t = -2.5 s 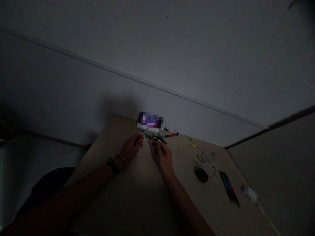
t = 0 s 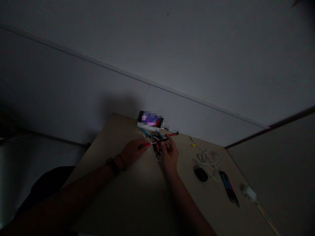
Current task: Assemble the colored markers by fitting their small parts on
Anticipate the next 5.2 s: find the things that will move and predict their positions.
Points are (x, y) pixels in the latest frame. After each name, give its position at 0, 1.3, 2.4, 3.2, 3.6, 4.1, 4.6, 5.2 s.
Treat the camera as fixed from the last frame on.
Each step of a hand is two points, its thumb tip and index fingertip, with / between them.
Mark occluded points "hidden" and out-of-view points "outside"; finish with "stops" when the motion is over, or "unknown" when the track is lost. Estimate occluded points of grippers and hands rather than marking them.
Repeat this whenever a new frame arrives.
black marker grip section: (163, 140) (158, 146) (156, 151) (153, 145) stops
left hand: (149, 147)/(150, 147) (149, 150)/(152, 149) (151, 154)/(152, 152) (150, 149)/(150, 151) stops
right hand: (161, 142)/(165, 135) (154, 145)/(154, 146) (152, 146)/(152, 155) (156, 145)/(155, 142) (155, 145)/(157, 147) (153, 147)/(155, 146) (152, 147)/(154, 147) (152, 147)/(152, 144)

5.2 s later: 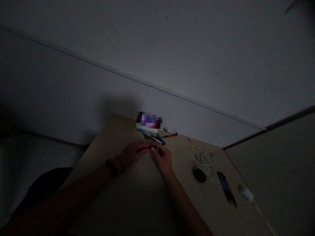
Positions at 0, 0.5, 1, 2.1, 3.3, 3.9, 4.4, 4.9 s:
red marker barrel: (145, 148) (144, 148) (144, 149) (133, 136) (134, 135) (137, 137) stops
black marker grip section: (152, 147) (152, 147) (152, 147) (137, 130) (139, 130) (141, 133) stops
left hand: (149, 151)/(150, 150) (149, 150)/(150, 150) (148, 150)/(149, 150) (137, 133)/(139, 137) (138, 134)/(137, 141) (141, 136)/(140, 141) stops
right hand: (151, 148)/(151, 145) (151, 148)/(150, 145) (151, 148)/(150, 146) (140, 156)/(138, 156) (149, 138)/(146, 133) (152, 138)/(148, 134) stops

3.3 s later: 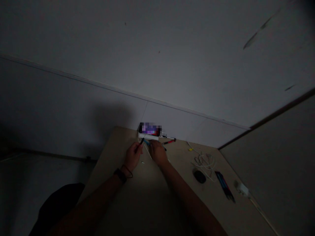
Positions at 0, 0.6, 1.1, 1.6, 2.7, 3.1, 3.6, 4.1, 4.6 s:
red marker barrel: (139, 146) (141, 147) (141, 147) (142, 147) (148, 153) stops
black marker grip section: (142, 141) (145, 143) (145, 142) (146, 142) (154, 150) stops
left hand: (142, 145)/(141, 151) (145, 147)/(144, 151) (146, 146)/(144, 151) (146, 145)/(143, 151) (151, 154)/(150, 154) stops
right hand: (151, 147)/(148, 142) (154, 146)/(150, 142) (153, 144)/(151, 144) (153, 144)/(151, 143) (161, 146)/(161, 143) (161, 146)/(161, 142) (158, 147)/(157, 142) (158, 147)/(157, 143) (157, 147)/(155, 145)

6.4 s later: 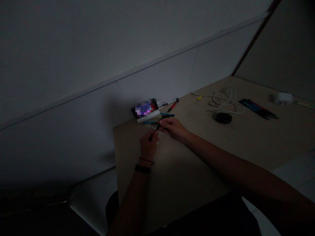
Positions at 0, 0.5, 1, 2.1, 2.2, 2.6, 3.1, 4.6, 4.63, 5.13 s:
red marker barrel: (154, 134) (154, 134) (158, 128) (159, 127) (159, 127) (158, 127) (159, 125) (168, 126) stops
black marker grip section: (157, 128) (157, 129) (163, 121) (165, 119) (165, 119) (164, 120) (165, 117) (171, 117) stops
left hand: (157, 131)/(159, 136) (158, 133)/(156, 134) (155, 130)/(157, 134) (154, 129)/(157, 136) (155, 130)/(156, 133) (156, 132)/(153, 130) (158, 132)/(156, 130) (168, 141)/(166, 131) stops
right hand: (159, 122)/(158, 124) (158, 124)/(160, 127) (162, 116)/(164, 120) (167, 112)/(167, 117) (167, 112)/(167, 116) (165, 113)/(167, 117) (166, 112)/(164, 113) (170, 109)/(171, 115) stops

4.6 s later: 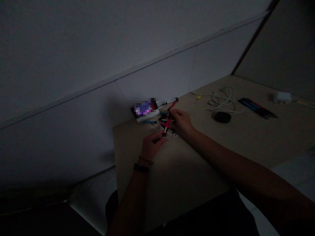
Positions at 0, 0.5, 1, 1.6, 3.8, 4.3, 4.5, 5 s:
red marker barrel: (167, 125) (167, 126) (168, 126) hidden (173, 107) stops
black marker grip section: (170, 116) (169, 117) (170, 116) hidden (180, 102) stops
left hand: (167, 140)/(165, 131) (168, 141)/(166, 132) (167, 140)/(166, 135) (157, 132)/(158, 133) (146, 134)/(147, 134) (153, 138)/(150, 134) (154, 143)/(149, 136) (158, 167)/(146, 149)

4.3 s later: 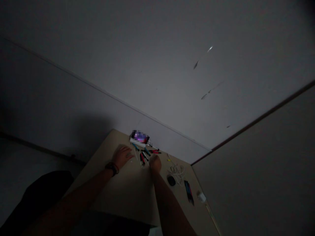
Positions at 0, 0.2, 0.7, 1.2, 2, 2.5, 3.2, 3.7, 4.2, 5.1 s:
left hand: (134, 155)/(133, 152) (133, 158)/(133, 152) (123, 174)/(125, 158) (96, 214)/(115, 195) unknown
right hand: (154, 160)/(155, 155) (155, 163)/(155, 159) (154, 173)/(153, 170) (127, 215)/(128, 189) outside/(99, 219) (113, 222)/(101, 203) (127, 169)/(126, 161) (120, 164)/(120, 169) (127, 159)/(124, 168) (130, 160)/(128, 169)

